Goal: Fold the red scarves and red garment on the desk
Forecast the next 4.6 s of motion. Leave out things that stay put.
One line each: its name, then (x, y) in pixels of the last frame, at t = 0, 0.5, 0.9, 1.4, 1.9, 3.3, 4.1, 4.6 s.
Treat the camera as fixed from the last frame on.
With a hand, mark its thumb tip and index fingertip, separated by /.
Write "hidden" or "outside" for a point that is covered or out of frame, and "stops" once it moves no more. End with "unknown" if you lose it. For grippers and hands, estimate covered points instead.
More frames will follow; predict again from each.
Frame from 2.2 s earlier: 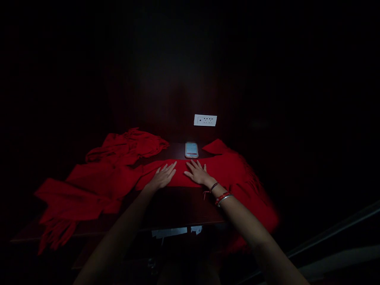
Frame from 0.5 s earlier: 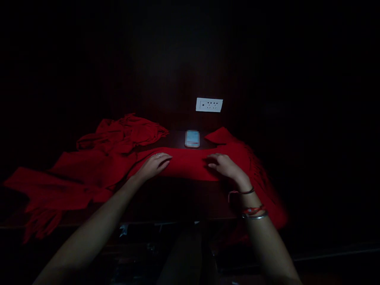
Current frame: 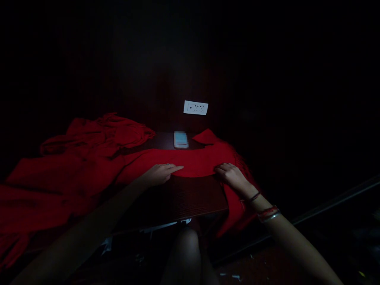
left hand: (170, 173)/(182, 167) (171, 173)/(178, 174) (171, 173)/(176, 175) (177, 183)/(182, 182) (172, 175)/(173, 164) (170, 174)/(171, 161) (177, 181)/(186, 178) (177, 182)/(181, 182)
right hand: (219, 174)/(214, 170) (228, 172)/(226, 172) (235, 164)/(231, 161) (245, 166)/(242, 166) (205, 165)/(205, 152) (208, 159)/(208, 149) (212, 181)/(208, 178) (214, 179)/(212, 179)

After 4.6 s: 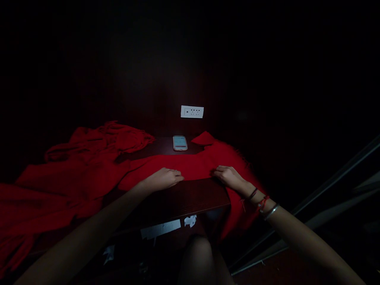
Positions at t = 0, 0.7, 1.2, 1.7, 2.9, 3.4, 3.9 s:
long red fringed scarf: (185, 166) (183, 166) (183, 168) (180, 166) (180, 166) (180, 166) (154, 172)
left hand: (178, 181)/(182, 181) (177, 177)/(180, 177) (176, 177)/(183, 171) (174, 177)/(173, 166) (157, 174)/(160, 163) (115, 171)/(113, 156) (130, 139)/(132, 141)
right hand: (215, 176)/(213, 177) (193, 179)/(193, 179) (196, 182)/(194, 180) (214, 169)/(216, 159) (191, 174)/(190, 164) (193, 174)/(193, 165) (144, 159)/(139, 147)

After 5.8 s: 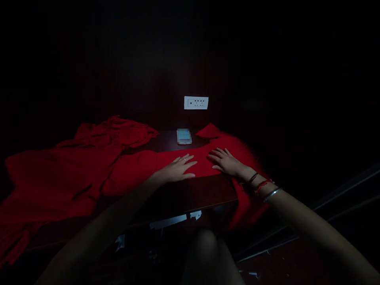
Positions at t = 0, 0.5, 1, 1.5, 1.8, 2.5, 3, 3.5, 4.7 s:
long red fringed scarf: (182, 163) (185, 160) (188, 162) (189, 161) (189, 159) (190, 160) (190, 160) (195, 161) (198, 164)
left hand: (193, 176)/(196, 163) (183, 172)/(200, 170) (194, 179)/(193, 174) (192, 174)/(201, 172) (191, 172)/(195, 170) (188, 176)/(188, 176) (187, 173)/(185, 175) (187, 174)/(184, 175) (189, 170)/(189, 167)
right hand: (212, 167)/(208, 156) (219, 172)/(217, 169) (223, 172)/(218, 172) (224, 166)/(218, 163) (224, 167)/(219, 164) (215, 175)/(213, 176) (209, 171)/(207, 171) (203, 177)/(202, 169) (226, 169)/(222, 165)

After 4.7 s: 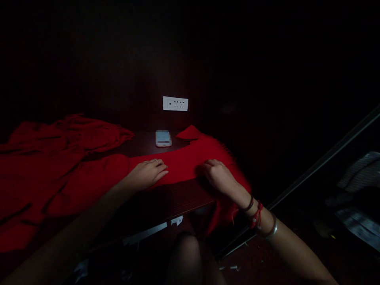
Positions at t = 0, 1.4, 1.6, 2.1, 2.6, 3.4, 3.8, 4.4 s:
long red fringed scarf: (170, 168) (142, 165) (145, 168) (158, 167) (163, 167) (146, 165) stops
left hand: (167, 173)/(167, 170) (90, 165)/(112, 154) (112, 182)/(129, 166) (157, 157)/(158, 155) (164, 169)/(169, 157) (135, 169)/(142, 160) (138, 177)/(142, 165) (137, 173)/(136, 172)
right hand: (205, 170)/(201, 166) (164, 174)/(160, 168) (164, 172)/(161, 171) (191, 179)/(186, 175) (185, 183)/(183, 178) (157, 178)/(153, 165) (156, 165)/(151, 163) (153, 167)/(152, 169)

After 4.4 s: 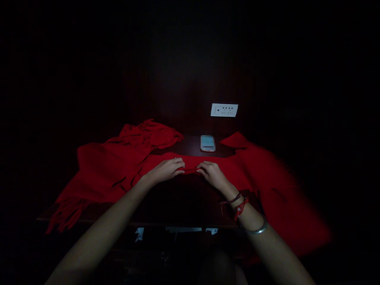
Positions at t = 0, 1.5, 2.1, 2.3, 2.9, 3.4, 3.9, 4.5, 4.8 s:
long red fringed scarf: (191, 165) (189, 164) (189, 165) (187, 165) (183, 156) (187, 155) (184, 153) (185, 157) (185, 160)
left hand: (184, 173)/(183, 171) (172, 167)/(179, 167) (174, 164)/(182, 161) (171, 175)/(177, 174) (161, 150)/(171, 148) (170, 151)/(168, 149) (163, 141)/(169, 138) (163, 144)/(166, 143) (160, 149)/(167, 146)
right hand: (198, 171)/(197, 172) (201, 162)/(200, 165) (197, 167)/(194, 166) (196, 169)/(194, 169) (206, 150)/(204, 149) (210, 148)/(208, 149) (211, 145)/(207, 141) (212, 145)/(209, 145) (218, 160)/(214, 158)

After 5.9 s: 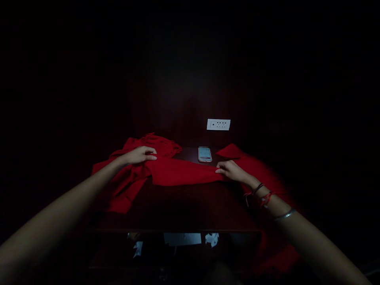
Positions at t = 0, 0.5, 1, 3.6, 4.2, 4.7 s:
long red fringed scarf: (184, 173) (184, 169) (186, 158) (197, 187) (202, 187) (202, 187)
left hand: (157, 158)/(154, 160) (153, 150)/(150, 154) (139, 135)/(139, 137) unknown
right hand: (216, 171)/(218, 173) (223, 172)/(222, 173) (236, 175)/(232, 174) (291, 195)/(285, 194) (221, 196)/(219, 185) (204, 185)/(205, 173)

